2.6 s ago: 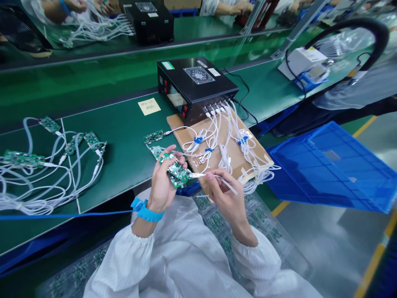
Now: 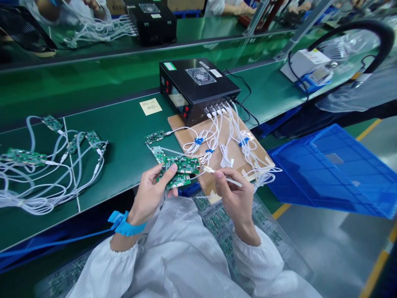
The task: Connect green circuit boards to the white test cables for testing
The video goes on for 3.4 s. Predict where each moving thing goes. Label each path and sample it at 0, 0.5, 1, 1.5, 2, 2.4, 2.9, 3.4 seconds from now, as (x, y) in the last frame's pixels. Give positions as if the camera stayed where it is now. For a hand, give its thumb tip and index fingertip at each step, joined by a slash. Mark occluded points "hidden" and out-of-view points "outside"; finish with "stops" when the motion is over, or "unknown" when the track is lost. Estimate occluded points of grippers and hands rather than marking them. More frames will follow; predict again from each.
bunch of green circuit boards: (178, 171) (176, 173) (177, 176) (176, 178) (174, 174) (183, 180) (185, 179) (186, 177)
white test cable: (220, 175) (214, 180) (213, 182) (212, 184) (211, 185) hidden hidden hidden
left hand: (180, 165)/(176, 176) (179, 167)/(172, 178) (180, 171)/(169, 183) (180, 173)/(172, 184) (180, 169)/(165, 182) (194, 178)/(187, 185) (192, 179)/(190, 187) (191, 180)/(191, 187)
right hand: (215, 172)/(211, 175) (208, 178)/(202, 178) (207, 178)/(202, 180) (205, 181)/(200, 179) (238, 154)/(228, 147) (194, 176)/(188, 165) (193, 178)/(188, 174) (194, 181)/(187, 174)

